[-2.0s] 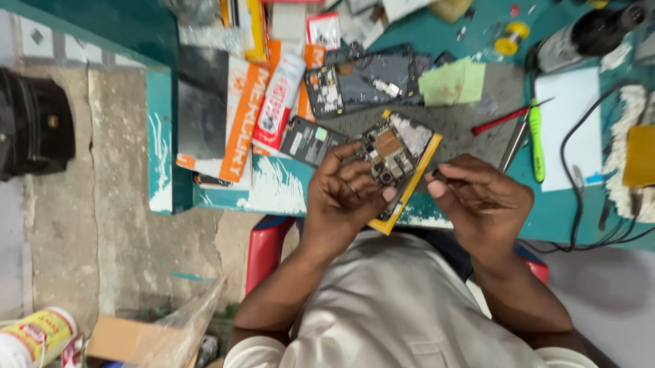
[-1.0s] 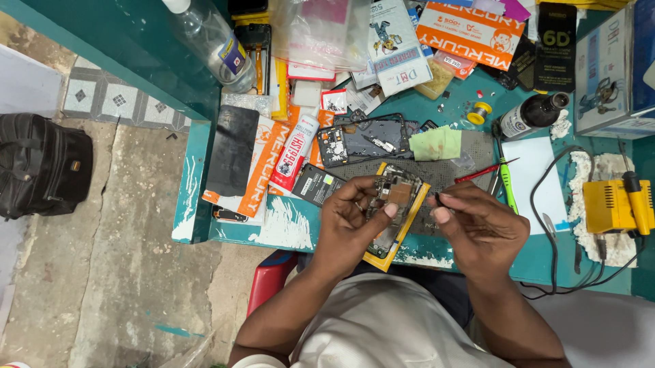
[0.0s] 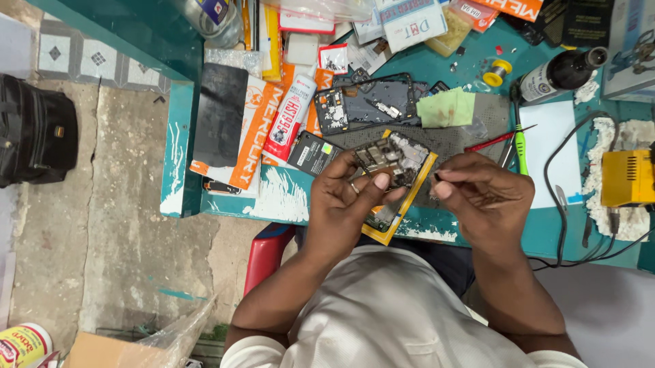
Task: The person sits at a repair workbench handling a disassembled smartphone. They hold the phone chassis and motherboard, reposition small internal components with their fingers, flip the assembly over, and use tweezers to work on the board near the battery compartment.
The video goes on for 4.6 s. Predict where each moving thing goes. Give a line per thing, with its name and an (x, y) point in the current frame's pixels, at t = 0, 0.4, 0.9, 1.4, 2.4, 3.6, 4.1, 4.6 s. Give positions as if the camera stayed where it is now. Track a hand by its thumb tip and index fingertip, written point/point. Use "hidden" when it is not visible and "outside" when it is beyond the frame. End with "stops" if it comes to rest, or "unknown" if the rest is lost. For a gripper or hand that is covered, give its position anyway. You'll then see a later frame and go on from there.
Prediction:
phone motherboard with copper shield: (382, 164) (383, 166) (389, 167) (392, 177) (374, 164) (412, 181) (416, 191) (433, 206)
small black camera module: (437, 178) (423, 196) (423, 205) (421, 205) (428, 188) (422, 207) (423, 217) (424, 211)
left hand: (380, 179)/(381, 156) (387, 187)/(365, 148) (411, 207)/(408, 189) (410, 216)/(410, 200) (378, 191)/(351, 153) (410, 206)/(395, 145) (414, 227)/(398, 162) (416, 233)/(409, 198)
right hand: (437, 188)/(444, 174) (424, 200)/(435, 203) (419, 214)/(438, 207) (416, 210)/(430, 200) (429, 193)/(439, 181) (424, 223)/(437, 210) (425, 221)/(437, 216) (429, 235)/(438, 234)

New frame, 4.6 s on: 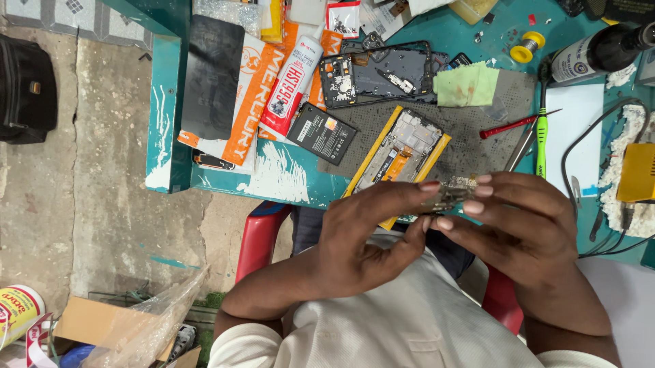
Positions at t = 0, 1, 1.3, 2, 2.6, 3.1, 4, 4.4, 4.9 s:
phone motherboard with copper shield: (446, 195) (415, 172) (419, 184) (401, 167) (392, 160) (399, 162) (399, 178) (411, 160) (352, 140)
small black camera module: (435, 200) (438, 188) hidden hidden (423, 168) (431, 164) (428, 182) (441, 160) (381, 137)
left hand: (425, 224)/(424, 188) (418, 196)/(397, 148) (417, 201)/(402, 165) (407, 183)/(383, 147) (399, 172)/(374, 143) (408, 177)/(387, 147) (373, 162)/(373, 158) (382, 144)/(382, 138) (351, 157)/(343, 162)
right hand: (436, 224)/(448, 225) (432, 201)/(453, 173) (436, 198)/(449, 181) (429, 175)/(436, 152) (424, 181)/(427, 161) (429, 174)/(428, 176) (423, 189)/(431, 188) (441, 173)/(452, 178) (396, 178)/(397, 172)

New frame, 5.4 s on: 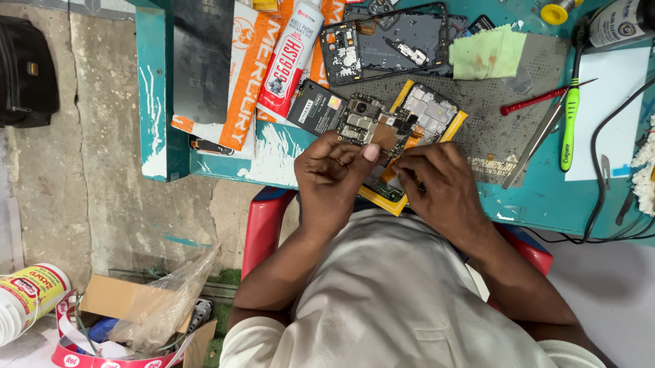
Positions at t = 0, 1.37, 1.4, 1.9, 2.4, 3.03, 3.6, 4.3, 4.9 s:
phone motherboard with copper shield: (375, 126) (382, 141) (382, 141) (397, 162) (405, 173) (393, 158) (385, 118) (366, 129) (388, 127)
small black camera module: (411, 120) hidden hidden hidden hidden hidden (412, 119) (388, 113) (368, 109)
tiny phone component with flex connector: hidden (427, 148) (427, 147) (430, 145) (430, 145) (434, 147) (443, 145) (455, 148) (458, 154)
left hand: (370, 150)/(365, 144) (364, 138)/(375, 123) (365, 138)/(374, 123) (393, 186)/(393, 199) (389, 196)/(389, 216) (365, 171)/(356, 171) (376, 142)/(351, 107) (377, 146)/(355, 108) (387, 143)/(380, 115)
right hand: (402, 172)/(402, 165) (434, 154)/(437, 139) (434, 154)/(437, 140) (437, 154)/(437, 139) (437, 154)/(436, 141) (438, 155)/(440, 141) (448, 148)/(450, 135) (460, 149)/(467, 138) (464, 153)/(470, 142)

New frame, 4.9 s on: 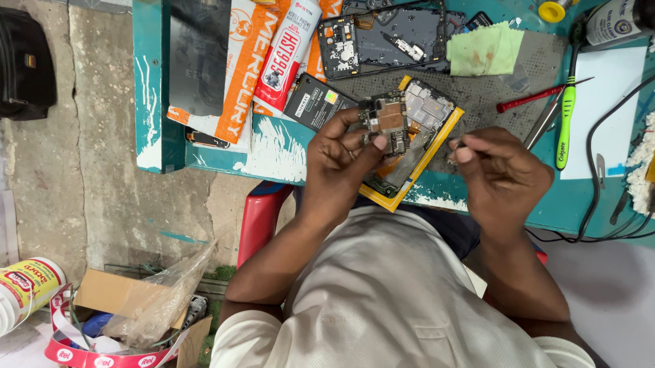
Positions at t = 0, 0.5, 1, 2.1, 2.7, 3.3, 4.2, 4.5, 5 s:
phone motherboard with copper shield: (385, 124) (402, 135) (402, 137) (405, 142) (414, 126) (393, 103) (297, 96) (326, 111) (428, 170)
small black camera module: (365, 105) (385, 117) (385, 117) (389, 117) hidden hidden hidden hidden hidden
tiny phone component with flex connector: (454, 151) (416, 159) (421, 162) hidden hidden hidden hidden hidden hidden
left hand: (383, 139)/(377, 111) (395, 165)/(384, 119) (393, 163)/(384, 117) (407, 187)/(388, 119) (393, 154)/(385, 96) (381, 132)/(373, 86) (300, 122)/(285, 100) (330, 127)/(318, 110) (403, 180)/(413, 191)
right hand: (460, 150)/(466, 140) (416, 167)/(422, 150) (427, 166)/(438, 157) (517, 218)/(514, 213) (460, 152)/(465, 155) (465, 158)/(469, 160) (470, 152)/(473, 153) (473, 150)/(476, 149) (474, 147)/(477, 148)

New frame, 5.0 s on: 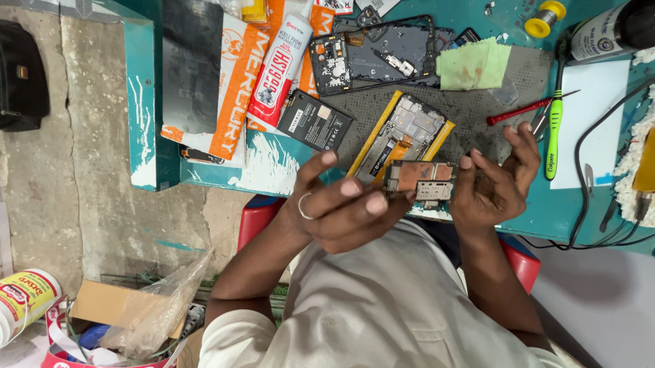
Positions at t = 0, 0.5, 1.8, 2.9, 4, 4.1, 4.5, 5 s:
phone motherboard with copper shield: (421, 183) (396, 128) (422, 160) (420, 163) (418, 160) (420, 161) stops
small black camera module: hidden (382, 105) (410, 135) (407, 141) (405, 134) (407, 135) hidden hidden
left hand: (396, 193)/(406, 204) (395, 152)/(371, 118) (417, 189)/(414, 164) (418, 190)/(412, 156) (412, 186)/(401, 149) (411, 188)/(403, 150) (415, 187)/(408, 151) (420, 198)/(390, 134)
right hand: (467, 156)/(469, 157) (451, 175)/(460, 173) (429, 187)/(438, 177) (429, 183)/(441, 178) (431, 180)/(440, 173) (435, 181)/(444, 174) (435, 177)/(445, 171) (434, 176)/(444, 169)

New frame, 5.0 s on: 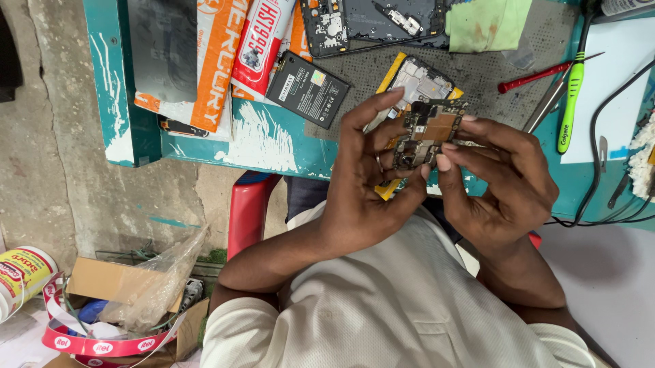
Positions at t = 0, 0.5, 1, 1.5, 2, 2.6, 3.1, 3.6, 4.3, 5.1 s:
phone motherboard with copper shield: (429, 134) (409, 124) (418, 143) (427, 152) (429, 153) (424, 153) (416, 151) (423, 152) (427, 152) (426, 158)
left hand: (422, 174)/(392, 103) (398, 142)/(386, 81) (404, 141)/(395, 101) (413, 159)/(413, 130) (408, 157)/(424, 135) (414, 157)/(408, 128) (414, 153)/(394, 119) (412, 158)/(377, 106) (406, 157)/(371, 94) (411, 166)/(367, 107)
right hand: (439, 150)/(450, 142) (464, 153)/(477, 152) (433, 158)/(447, 156) (436, 148)/(446, 148) (429, 154)/(436, 153) (425, 155)/(439, 156) (429, 149)/(442, 137) (432, 148)/(448, 138) (430, 152)/(434, 145) (420, 163)/(432, 157)

